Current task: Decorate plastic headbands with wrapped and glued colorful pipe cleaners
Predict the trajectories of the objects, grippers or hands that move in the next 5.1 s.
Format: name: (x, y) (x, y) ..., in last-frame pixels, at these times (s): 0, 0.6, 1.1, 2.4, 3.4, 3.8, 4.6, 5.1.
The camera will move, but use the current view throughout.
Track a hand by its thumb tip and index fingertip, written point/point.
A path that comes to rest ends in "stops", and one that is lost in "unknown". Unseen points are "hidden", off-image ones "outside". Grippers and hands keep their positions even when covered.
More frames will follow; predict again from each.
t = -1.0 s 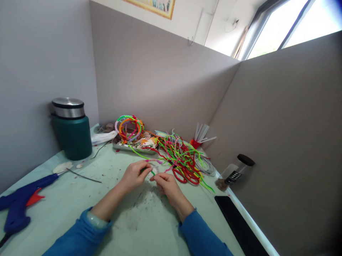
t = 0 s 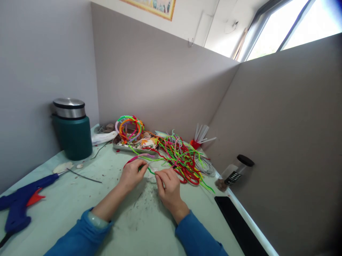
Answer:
headband wrapped in pink and red pipe cleaners: (136, 158) (143, 161) (140, 161) (137, 159) (131, 159) (132, 159) (130, 158) (134, 159)
green pipe cleaner: (152, 172) (161, 173) (163, 171) (155, 183) (153, 182) (151, 188) (154, 177) (153, 173)
left hand: (147, 165)/(148, 167) (155, 175)/(157, 175) (152, 171)/(152, 173) (150, 172)/(152, 174) (146, 165)/(147, 166) (147, 166)/(148, 166) (144, 164)/(145, 164) (147, 166)/(148, 166)
right hand: (157, 177)/(153, 173) (162, 170)/(161, 175) (160, 172)/(160, 174) (155, 180)/(151, 179) (156, 179)/(149, 171) (153, 182)/(145, 175) (165, 173)/(161, 168) (154, 179)/(155, 174)

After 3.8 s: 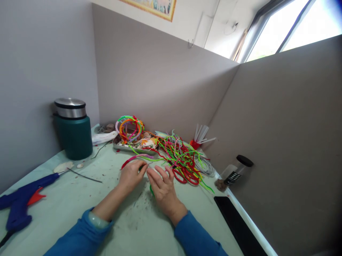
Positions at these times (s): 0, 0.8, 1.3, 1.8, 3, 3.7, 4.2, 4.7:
headband wrapped in pink and red pipe cleaners: (133, 159) (130, 158) (134, 159) (137, 160) (138, 160) stops
green pipe cleaner: (151, 188) (154, 177) (153, 172) (155, 170) (152, 173) (155, 173) (154, 175) (158, 175)
left hand: (147, 166)/(148, 166) (145, 164)/(145, 164) (148, 166)/(148, 166) (150, 169)/(150, 166) (149, 171)/(151, 172) (150, 174)/(152, 176) (150, 170)/(149, 173) (152, 178)/(150, 180)
right hand: (153, 181)/(145, 174) (165, 172)/(161, 168) (154, 179)/(155, 174) (163, 172)/(159, 175) (155, 180)/(155, 182) (160, 174)/(159, 180) (154, 181)/(155, 183) (164, 174)/(162, 176)

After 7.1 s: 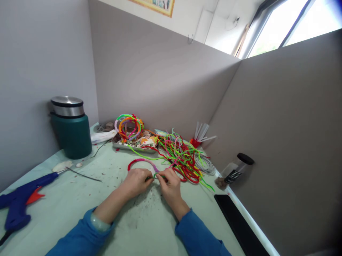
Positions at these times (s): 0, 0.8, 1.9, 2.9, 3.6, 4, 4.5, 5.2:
headband wrapped in pink and red pipe cleaners: (139, 160) (135, 159) (147, 161) (142, 161) (140, 160) (140, 159) stops
green pipe cleaner: (156, 176) (152, 174) (163, 171) (160, 176) (157, 179) (157, 179) (153, 175) (152, 171)
left hand: (152, 179)/(150, 181) (149, 171)/(149, 174) (154, 174)/(155, 176) (154, 175)/(152, 180) (152, 176)/(152, 179) (153, 174)/(152, 179) (149, 169)/(150, 173) (150, 167)/(148, 171)
right hand: (159, 175)/(157, 177) (155, 179)/(154, 184) (167, 168)/(165, 172) (161, 172)/(160, 175) (158, 175)/(156, 178) (158, 174)/(157, 178) (155, 177)/(154, 183) (155, 178)/(155, 184)

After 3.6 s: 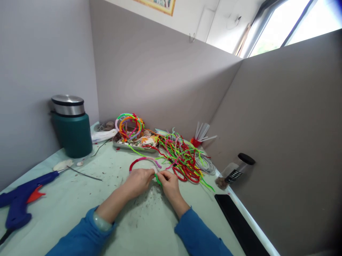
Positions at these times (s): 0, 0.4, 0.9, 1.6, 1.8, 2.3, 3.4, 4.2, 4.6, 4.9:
green pipe cleaner: (158, 178) (157, 178) (154, 175) (152, 170) (152, 172) (160, 172) (152, 175) (157, 174) (159, 178) (152, 174)
left hand: (153, 175)/(152, 178) (153, 174)/(153, 178) (150, 168)/(150, 173) (150, 166)/(148, 171) (152, 167)/(148, 172) (154, 176)/(151, 180) (150, 170)/(151, 170) (153, 177)/(150, 179) (152, 178)/(150, 181) (148, 171)/(150, 170)
right hand: (159, 174)/(157, 178) (159, 173)/(158, 178) (156, 176)/(155, 183) (156, 177)/(155, 183) (156, 177)/(156, 181) (165, 171)/(164, 172) (158, 181)/(156, 182) (163, 173)/(163, 176) (157, 176)/(156, 179) (157, 179)/(156, 182)

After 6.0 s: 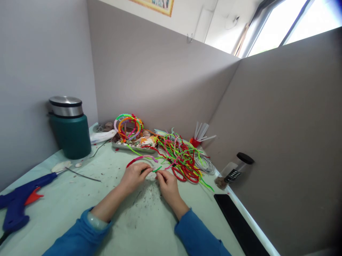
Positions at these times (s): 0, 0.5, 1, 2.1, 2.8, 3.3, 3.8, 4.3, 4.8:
green pipe cleaner: (157, 170) (160, 172) (157, 175) (152, 175) (155, 177) (151, 174) (151, 172) (153, 174) (155, 175)
left hand: (152, 169)/(152, 172) (155, 179)/(154, 181) (152, 174)/(154, 175) (152, 169)/(150, 174) (152, 180)/(150, 183) (149, 173)/(152, 174) (152, 173)/(152, 174) (152, 175)/(152, 176) (151, 178)/(151, 179)

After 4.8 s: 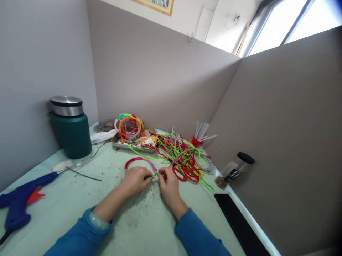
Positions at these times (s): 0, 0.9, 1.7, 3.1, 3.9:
right hand: (161, 174)/(159, 172) (157, 175)/(155, 177) stops

